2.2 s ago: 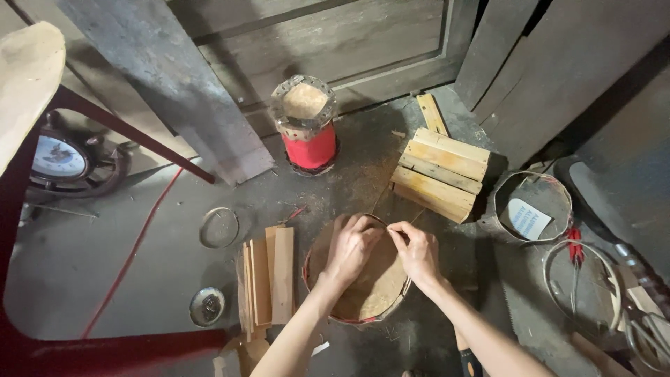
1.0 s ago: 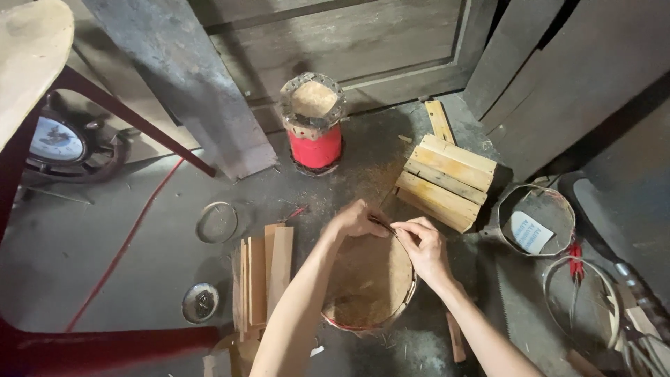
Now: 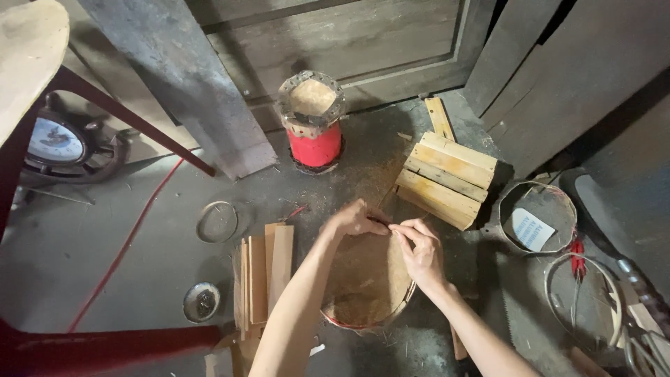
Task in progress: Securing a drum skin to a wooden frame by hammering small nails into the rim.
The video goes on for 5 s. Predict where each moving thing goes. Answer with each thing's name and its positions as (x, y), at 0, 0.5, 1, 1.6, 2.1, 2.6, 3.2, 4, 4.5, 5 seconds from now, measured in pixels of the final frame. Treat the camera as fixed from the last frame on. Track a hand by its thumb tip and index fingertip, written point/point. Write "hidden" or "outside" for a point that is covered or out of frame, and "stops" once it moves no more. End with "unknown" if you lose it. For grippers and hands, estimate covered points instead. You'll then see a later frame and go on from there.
left hand: (389, 234)/(389, 226) (386, 233)/(385, 224) (384, 231)/(386, 224) (390, 231)/(389, 227) (390, 231)/(389, 227) (389, 230)/(389, 225) (390, 234)/(389, 232) stops

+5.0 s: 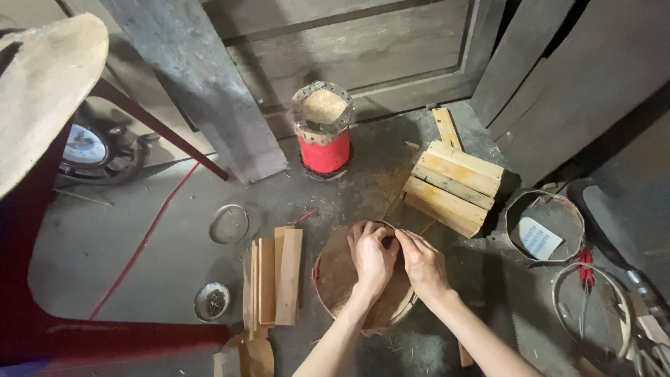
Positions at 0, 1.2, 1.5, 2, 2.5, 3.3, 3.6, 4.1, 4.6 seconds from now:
claw hammer with wooden handle: (465, 354) (467, 330) (460, 328) (490, 296) (421, 248) (421, 252) stops
right hand: (404, 245)/(395, 233) (455, 344)/(469, 331) (457, 346)/(471, 340) (481, 312)/(489, 321) (424, 272)/(425, 267) (422, 274)/(425, 271) (421, 277)/(422, 264) stops

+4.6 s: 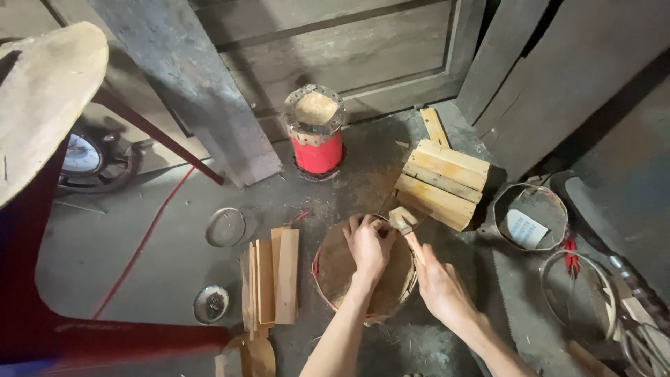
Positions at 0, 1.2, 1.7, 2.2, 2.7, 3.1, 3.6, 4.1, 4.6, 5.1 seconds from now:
claw hammer with wooden handle: (412, 240) (458, 308) (465, 300) stops
left hand: (392, 234)/(390, 231) (393, 241)/(388, 225) (378, 237)/(381, 216) (384, 226)/(388, 215) (386, 226)/(390, 216) (384, 227)/(387, 212) (378, 239)/(383, 235) (373, 241)/(374, 232) (376, 240)/(370, 225) (380, 235)/(370, 228)
right hand: (418, 269)/(420, 256) (456, 332)/(463, 315) (459, 278)/(458, 263) (402, 237)/(397, 223) (400, 230)/(396, 226) (413, 228)/(410, 225) (411, 239)/(408, 238) (409, 238)/(407, 237) (404, 244)/(404, 238) (403, 243)/(402, 237)

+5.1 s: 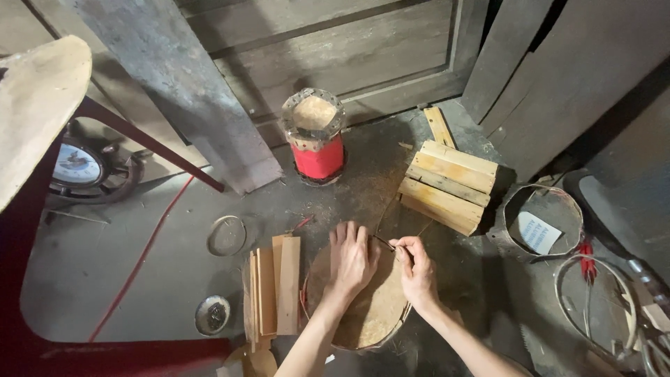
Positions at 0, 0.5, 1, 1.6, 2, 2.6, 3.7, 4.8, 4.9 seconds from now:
left hand: (375, 243)/(365, 237) (373, 247)/(370, 238) (372, 244)/(366, 236) (385, 235)/(380, 229) (386, 234)/(378, 231) (384, 233)/(378, 229) (391, 231)/(382, 233) (300, 282)/(294, 263) (303, 286)/(300, 266)
right hand: (399, 252)/(398, 245) (398, 253)/(397, 248) (397, 255)/(398, 250) (403, 257)/(404, 252) (401, 257)/(403, 253) (401, 258)/(404, 255) (428, 243)/(430, 239) (391, 267)/(394, 253) (391, 266)/(394, 253)

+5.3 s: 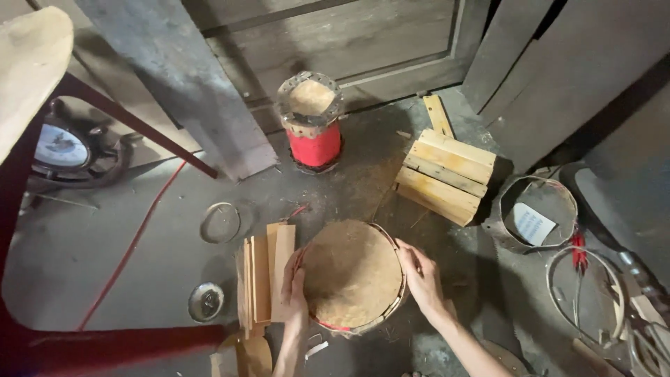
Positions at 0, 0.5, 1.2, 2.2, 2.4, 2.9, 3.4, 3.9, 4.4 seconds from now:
wide round drum with tan skin and red trim: (351, 276) (354, 274) (354, 276) (355, 275) (355, 273) (350, 283) (360, 284) stops
left hand: (300, 273)/(301, 252) (305, 268)/(305, 250) (314, 274)/(305, 254) (351, 252)/(350, 203) (329, 254)/(329, 234) (323, 279)/(308, 258) (351, 262)/(353, 225) (369, 242)/(370, 221) (368, 242)/(365, 221)
right hand: (402, 254)/(397, 243) (408, 256)/(402, 247) (409, 255)/(401, 249) (398, 264)/(401, 248) (398, 262)/(403, 246) (375, 237)/(367, 224) (376, 238)/(363, 227) (375, 241)/(378, 218) (380, 250)/(380, 240)

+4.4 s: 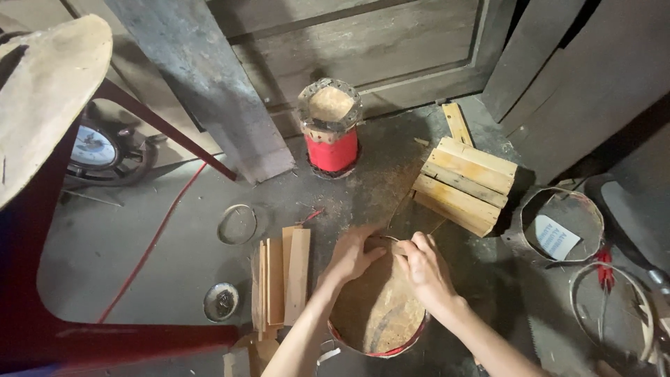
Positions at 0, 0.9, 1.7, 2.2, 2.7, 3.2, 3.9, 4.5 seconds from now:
left hand: (387, 251)/(384, 229) (386, 252)/(379, 235) (378, 247)/(371, 240) (377, 247)/(364, 239) (376, 247)/(372, 244) (376, 245)/(370, 244) (379, 244)/(377, 223) (384, 242)/(380, 237)
right hand: (398, 258)/(399, 249) (391, 254)/(391, 239) (395, 254)/(391, 241) (392, 255)/(389, 242) (389, 256)/(388, 243) (388, 254)/(387, 242) (387, 254)/(387, 243) (390, 245)/(394, 234)

